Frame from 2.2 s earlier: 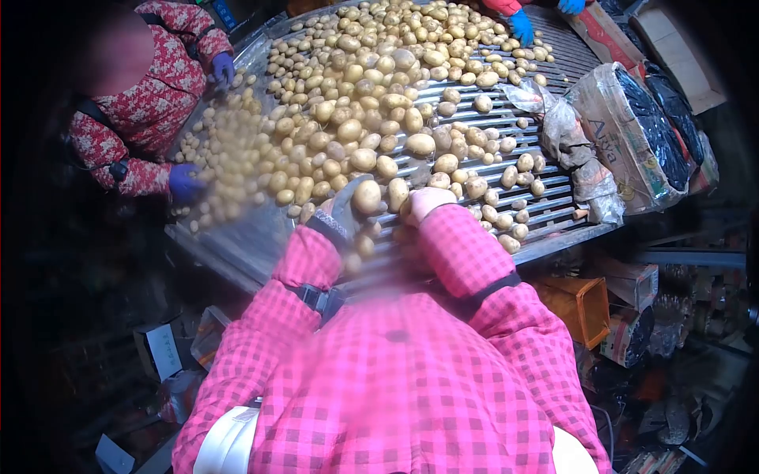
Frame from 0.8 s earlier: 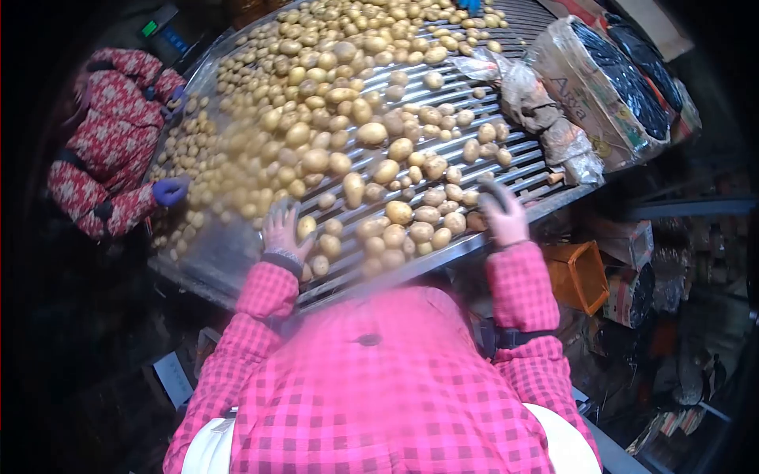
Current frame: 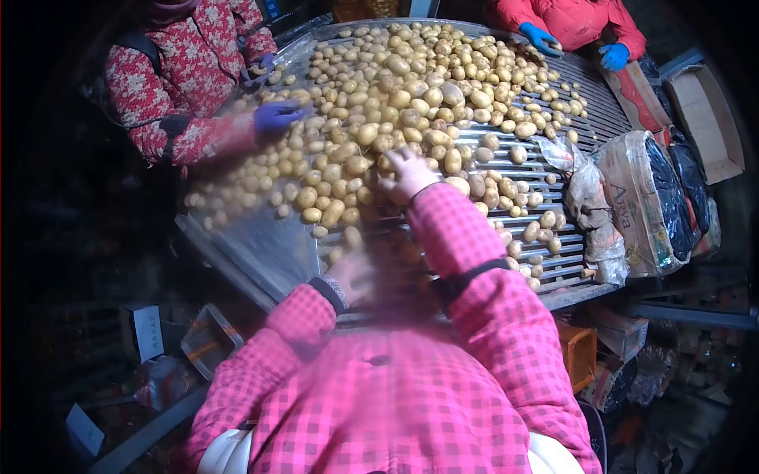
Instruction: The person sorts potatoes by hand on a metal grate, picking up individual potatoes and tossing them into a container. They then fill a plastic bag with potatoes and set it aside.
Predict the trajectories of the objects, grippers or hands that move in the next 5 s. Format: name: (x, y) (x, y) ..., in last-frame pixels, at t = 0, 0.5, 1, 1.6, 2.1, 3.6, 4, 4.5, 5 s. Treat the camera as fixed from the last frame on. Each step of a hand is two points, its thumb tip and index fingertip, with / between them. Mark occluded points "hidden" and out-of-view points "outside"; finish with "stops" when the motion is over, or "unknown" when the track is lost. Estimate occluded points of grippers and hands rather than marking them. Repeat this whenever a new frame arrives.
round yellow potato: hidden hidden hidden (579, 340) (564, 366) hidden hidden hidden hidden
handful of three round potatoes: hidden hidden hidden hidden hidden hidden (498, 312) (497, 412) (428, 450)
left hand: (367, 289)/(376, 268) (380, 143)/(369, 120) (407, 278)/(418, 261) (339, 253)/(335, 228) (328, 246)/(325, 220) (360, 239)/(362, 207) (426, 234)/(434, 211) (454, 276)/(466, 261) (426, 247)/(442, 225)
right hand: (388, 185)/(390, 152) (436, 233)/(436, 220) (453, 190)/(452, 184) (588, 342)/(584, 332) (567, 367)/(565, 363) (495, 294)/(505, 287) (501, 298)/(497, 288) (494, 423)/(494, 401) (448, 442)/(440, 442)

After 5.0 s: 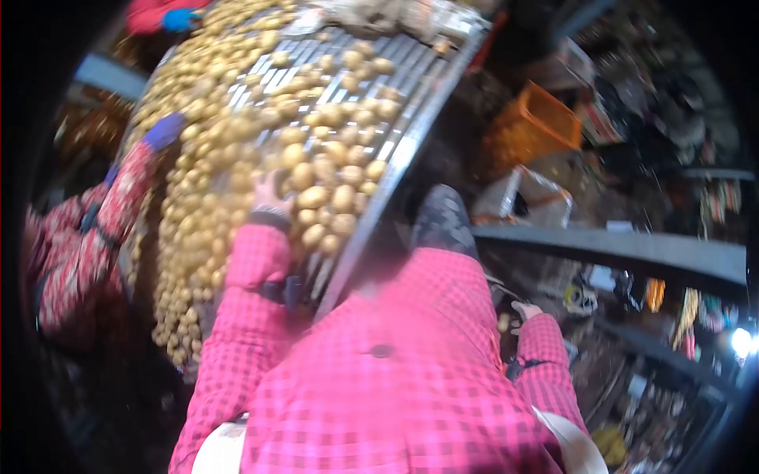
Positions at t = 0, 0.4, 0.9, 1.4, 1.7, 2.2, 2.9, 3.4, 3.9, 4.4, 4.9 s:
handful of oblong brownish potatoes: hidden (262, 222) (254, 255) (215, 316) (264, 427) (286, 411) hidden hidden hidden hidden hidden
oblong tan potato: hidden hidden hidden hidden hidden hidden hidden (200, 271) (291, 428) hidden hidden
left hand: (290, 193)/(278, 169) (261, 228)/(249, 205) (249, 247)/(244, 227) (195, 317)/(210, 312) (248, 435)/(246, 423) (269, 429)/(270, 428) (308, 205)/(304, 189) (189, 281)/(197, 262) (280, 427)/(284, 425) (301, 310)/(278, 298) (271, 286)/(273, 279)
right hand: (513, 298)/(509, 303) (368, 176)/(365, 168) (319, 170)/(320, 152) (328, 169)/(325, 161) (341, 154)/(337, 151) (343, 160)/(341, 154) (330, 203)/(314, 192) (368, 153)/(362, 144) (372, 153)/(363, 144) (367, 154)/(360, 145) (328, 260)/(307, 239)

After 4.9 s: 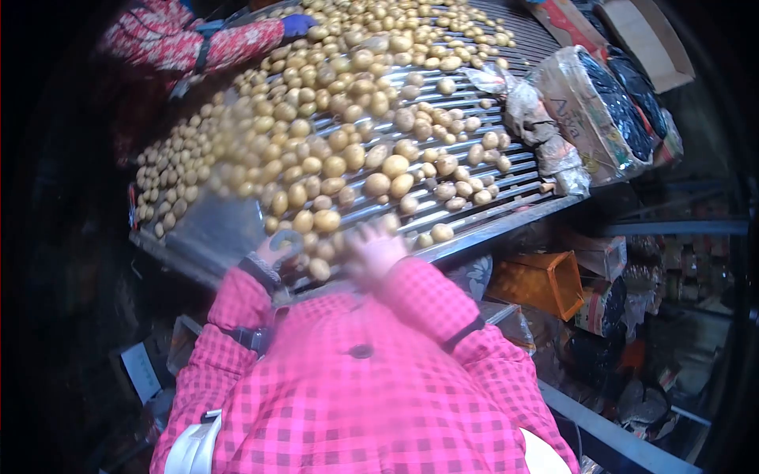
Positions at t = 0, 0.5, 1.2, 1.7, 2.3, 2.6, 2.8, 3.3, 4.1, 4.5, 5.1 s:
handful of oval yellow potatoes: hidden hidden hidden (301, 226) (298, 208) (289, 213) (281, 212) (268, 200) (271, 203) (284, 206) (270, 188)
left hand: (295, 244)/(299, 240) (301, 230)/(300, 223) (296, 228)/(302, 224) (314, 201)/(328, 188) (308, 192)/(320, 180) (295, 192)/(308, 194) (283, 195)/(293, 193) (273, 172)/(294, 174) (280, 184)/(289, 168) (294, 185)/(303, 174) (277, 179)/(284, 168)
right hand: (355, 266)/(353, 235) (427, 174)/(446, 154) (432, 141)/(435, 126) (379, 129)/(385, 118) (313, 140)/(315, 131) (311, 88)/(315, 70) (323, 126)/(322, 116) (337, 89)/(335, 76) (313, 94)/(308, 79) (293, 153)/(268, 136) (304, 115)/(299, 106)

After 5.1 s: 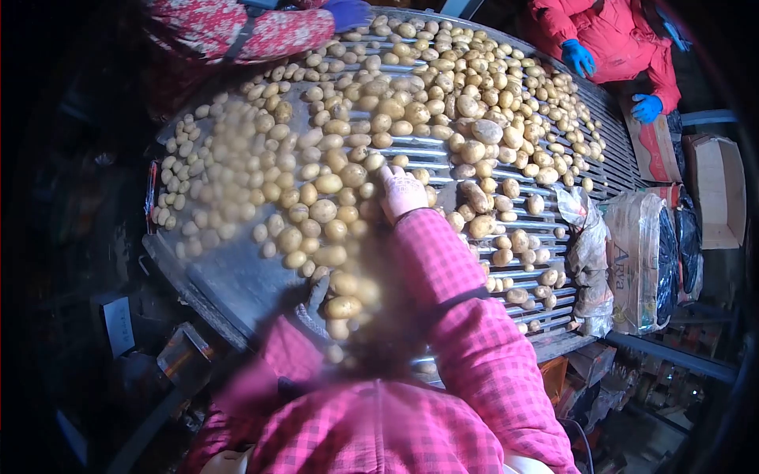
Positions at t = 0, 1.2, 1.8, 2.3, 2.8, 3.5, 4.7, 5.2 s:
handful of oval yellow potatoes: (342, 305) (331, 318) (230, 337) (196, 411) hidden hidden hidden hidden
handful of brownish potatoes: hidden (456, 187) (495, 282) (180, 417) hidden hidden hidden hidden
tan potato: hidden hidden hidden hidden hidden (347, 285) (167, 324) hidden
left hand: (353, 297)/(362, 284) (329, 301)/(349, 285) (232, 332)/(228, 322) (190, 409)/(187, 393) (152, 333)/(162, 325) (351, 291)/(353, 260) (176, 314)/(167, 298) (334, 319)/(331, 301)
right hand: (386, 190)/(383, 175) (454, 195)/(454, 174) (520, 266)/(504, 253) (201, 400)/(191, 380) (477, 325)/(469, 324) (447, 357)/(452, 350) stops

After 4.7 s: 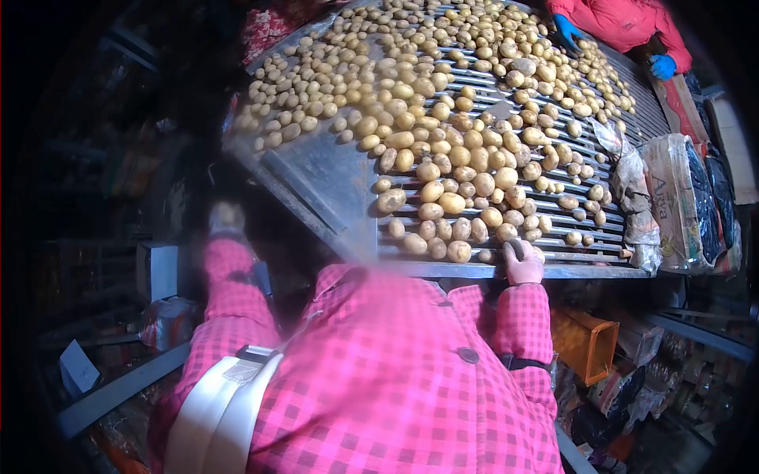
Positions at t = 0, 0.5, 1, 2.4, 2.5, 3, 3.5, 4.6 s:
handful of smooth golden potatoes: hidden hidden (481, 236) (522, 286) (523, 293) (524, 362) (442, 420) hidden
left hand: (237, 205)/(232, 190) (402, 175)/(400, 162) (466, 211)/(475, 197) (502, 243)/(520, 232) (520, 247)/(532, 233) (511, 257)/(526, 246) (492, 241)/(500, 232) (508, 207)/(526, 193)
right hand: (505, 245)/(510, 241) (503, 247)/(508, 242) (514, 234)/(492, 219) (552, 288)/(533, 262) (554, 289)/(532, 265) (534, 369)/(531, 353) (457, 428)/(451, 424) (496, 228)/(503, 220)

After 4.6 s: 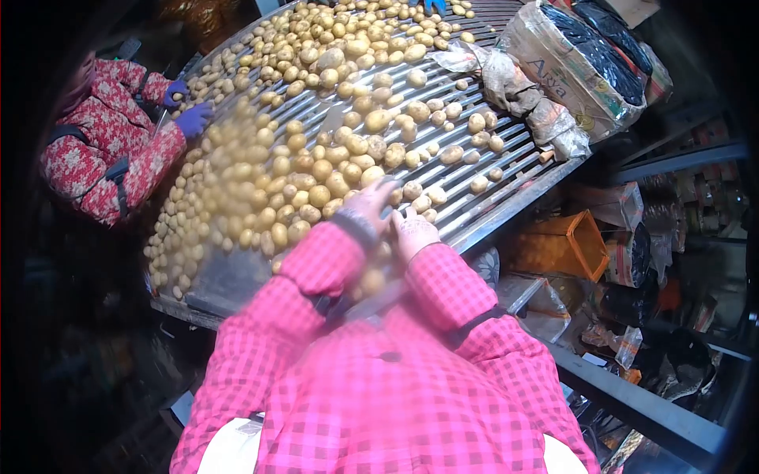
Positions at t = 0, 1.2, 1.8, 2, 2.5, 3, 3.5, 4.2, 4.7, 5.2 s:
handful of four tan potatoes: hidden (435, 259) (494, 408) hidden hidden hidden hidden hidden hidden hidden
handful of small brown potatoes: hidden hidden hidden hidden (364, 267) (391, 265) (513, 355) hidden hidden hidden
blemished oval yellow potato: hidden hidden hidden hidden hidden (323, 241) (291, 275) (291, 275) (295, 272) (370, 276)
left hand: (386, 212)/(395, 187) (415, 253)/(427, 222) (345, 219)/(348, 204) (319, 214)/(321, 200) (300, 255)/(300, 239) (333, 261)/(321, 234) (284, 233)/(282, 214) (321, 324)/(315, 305) (300, 286)/(293, 258) (309, 246)/(300, 218)
right hand: (393, 233)/(396, 219) (454, 249)/(430, 231) (504, 401)/(497, 398) (481, 393)/(476, 396) (372, 293)/(357, 261) (370, 255)/(371, 245) (518, 341)/(508, 338) (473, 287)/(470, 282) (377, 262)/(366, 261) (376, 276)/(364, 256)

